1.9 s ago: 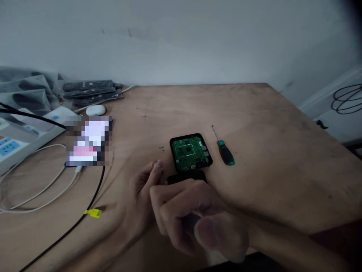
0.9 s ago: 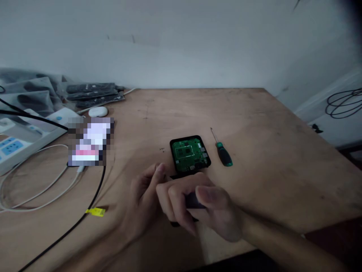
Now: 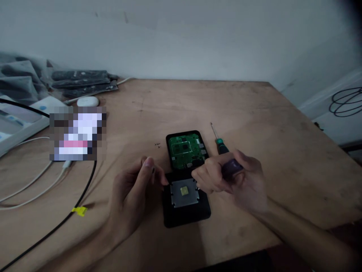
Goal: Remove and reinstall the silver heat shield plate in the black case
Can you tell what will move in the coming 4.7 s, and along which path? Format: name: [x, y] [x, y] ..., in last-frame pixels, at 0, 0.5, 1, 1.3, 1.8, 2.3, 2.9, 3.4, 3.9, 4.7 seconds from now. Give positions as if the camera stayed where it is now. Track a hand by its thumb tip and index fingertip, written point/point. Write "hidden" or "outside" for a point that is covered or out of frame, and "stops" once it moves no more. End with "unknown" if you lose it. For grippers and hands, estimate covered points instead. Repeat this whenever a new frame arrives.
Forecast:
purple-handled screwdriver: [230, 168] [223, 178] [217, 182] [219, 191] [219, 184] [221, 177] [221, 184] [219, 184] [224, 175] [223, 182]
small screw: hidden hidden hidden hidden [156, 170] [159, 165] [161, 167] [167, 170] [169, 173] hidden
left hand: [154, 158]/[164, 182] [150, 158]/[156, 178] [145, 159]/[149, 175] [146, 161]/[151, 177] [156, 162]/[157, 179] [160, 160]/[159, 173] [162, 162]/[161, 175] [166, 166]/[167, 178] [167, 168]/[167, 181] [166, 177]/[166, 194]
right hand: [236, 139]/[233, 189] [229, 156]/[225, 203] [229, 185]/[217, 197] [206, 171]/[216, 196] [234, 176]/[223, 212] [235, 170]/[217, 187] [242, 202]/[214, 186] [229, 171]/[211, 201] [236, 173]/[215, 185] [231, 160]/[212, 191]

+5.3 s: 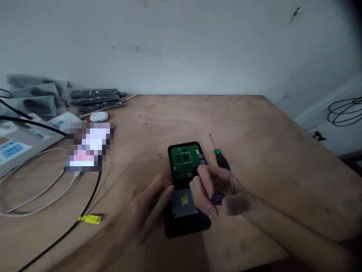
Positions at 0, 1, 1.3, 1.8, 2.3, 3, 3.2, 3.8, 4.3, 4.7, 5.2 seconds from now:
purple-handled screwdriver: [217, 199] [216, 190] [217, 198] [218, 197] [219, 190] [216, 198] [218, 191] [217, 194] [217, 197] [217, 198] [217, 201]
right hand: [231, 218]/[212, 196] [225, 175]/[211, 210] [231, 221]/[212, 200] [224, 192]/[214, 213] [233, 161]/[213, 210] [231, 215]/[212, 201] [227, 178]/[212, 203] [226, 187]/[212, 208] [229, 196]/[212, 208] [233, 210]/[210, 200] [233, 222]/[212, 207]

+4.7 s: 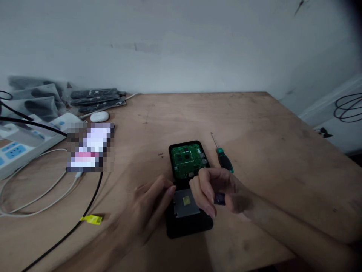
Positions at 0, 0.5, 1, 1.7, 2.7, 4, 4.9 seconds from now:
purple-handled screwdriver: [219, 199] [220, 202] [218, 188] [222, 184] [210, 171] [209, 177] [210, 177]
left hand: [171, 190]/[173, 200] [171, 190]/[171, 199] [170, 188]/[170, 199] [163, 169]/[161, 180] [167, 178]/[167, 190] [168, 178]/[170, 193] [171, 184]/[170, 194]
right hand: [236, 212]/[212, 201] [237, 224]/[214, 209] [229, 190]/[209, 199] [226, 149]/[212, 185] [213, 159]/[201, 171] [210, 171]/[198, 180] [211, 171]/[200, 179]

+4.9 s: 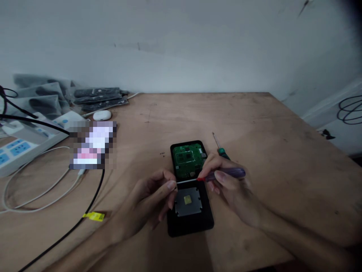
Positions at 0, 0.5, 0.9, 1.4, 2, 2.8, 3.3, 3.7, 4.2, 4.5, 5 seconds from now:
purple-handled screwdriver: [212, 177] [209, 178] [216, 167] [209, 183] [182, 174] [178, 181] [181, 179] [180, 185] [181, 189] [187, 190] [186, 192]
small screw: [176, 184] [172, 187] [186, 182] [179, 207] hidden hidden hidden hidden hidden hidden hidden
left hand: [173, 183]/[171, 193] [179, 192]/[177, 201] [178, 186]/[172, 196] [165, 172]/[168, 181] [164, 173]/[167, 178] [164, 176]/[166, 178] [164, 178]/[164, 180] [164, 172]/[163, 179] [163, 173]/[164, 179] [164, 175]/[164, 181] [163, 177]/[163, 181]
right hand: [213, 171]/[202, 178] [210, 172]/[200, 181] [231, 147]/[213, 166] [211, 158]/[207, 181] [162, 179]/[179, 185] [159, 186]/[175, 189] [165, 191]/[159, 205] [187, 165]/[169, 212] [182, 191]/[182, 190] [193, 170]/[181, 211] [183, 206]/[184, 196]

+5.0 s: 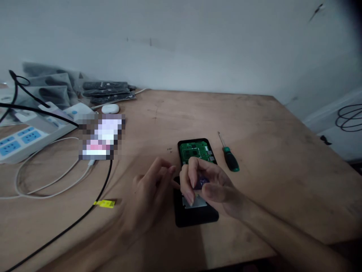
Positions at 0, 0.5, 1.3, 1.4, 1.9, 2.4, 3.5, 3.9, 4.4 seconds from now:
purple-handled screwdriver: [201, 183] [202, 178] [204, 178] [202, 183] [208, 173] [200, 179] [205, 176] [200, 177] [202, 177]
left hand: [173, 171]/[172, 174] [172, 171]/[172, 174] [172, 176]/[174, 175] [172, 177]/[174, 175] [174, 176]/[176, 176] [170, 179]/[175, 176] [174, 175]/[177, 175] stops
right hand: [201, 194]/[197, 187] [205, 168]/[196, 198] [206, 167]/[199, 199] [203, 180]/[197, 196] [218, 160]/[192, 184] [200, 185]/[195, 183] [205, 178]/[201, 176] [202, 172]/[192, 188] [204, 179]/[197, 181]

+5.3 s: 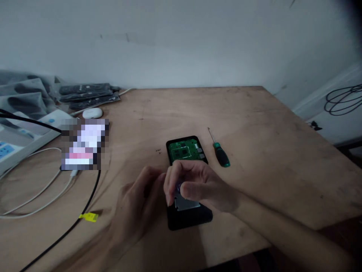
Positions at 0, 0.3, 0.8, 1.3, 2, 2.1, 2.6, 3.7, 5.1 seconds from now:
purple-handled screwdriver: [179, 188] [178, 189] [178, 190] [180, 192] [181, 194] [179, 192] [179, 186] [193, 168] [209, 156]
left hand: [161, 183]/[165, 179] [162, 184]/[164, 183] [166, 185]/[167, 185] [167, 188]/[167, 185] [168, 186]/[168, 186] [167, 187]/[168, 187] [165, 188]/[167, 188] [166, 184]/[170, 186] [172, 185]/[178, 178]
right hand: [178, 192]/[175, 193] [178, 191]/[167, 195] [177, 196]/[172, 196] [173, 208]/[174, 198] [177, 211]/[175, 198] [177, 202]/[173, 196] [181, 188]/[172, 195] [198, 145]/[189, 182] [221, 125]/[218, 166]

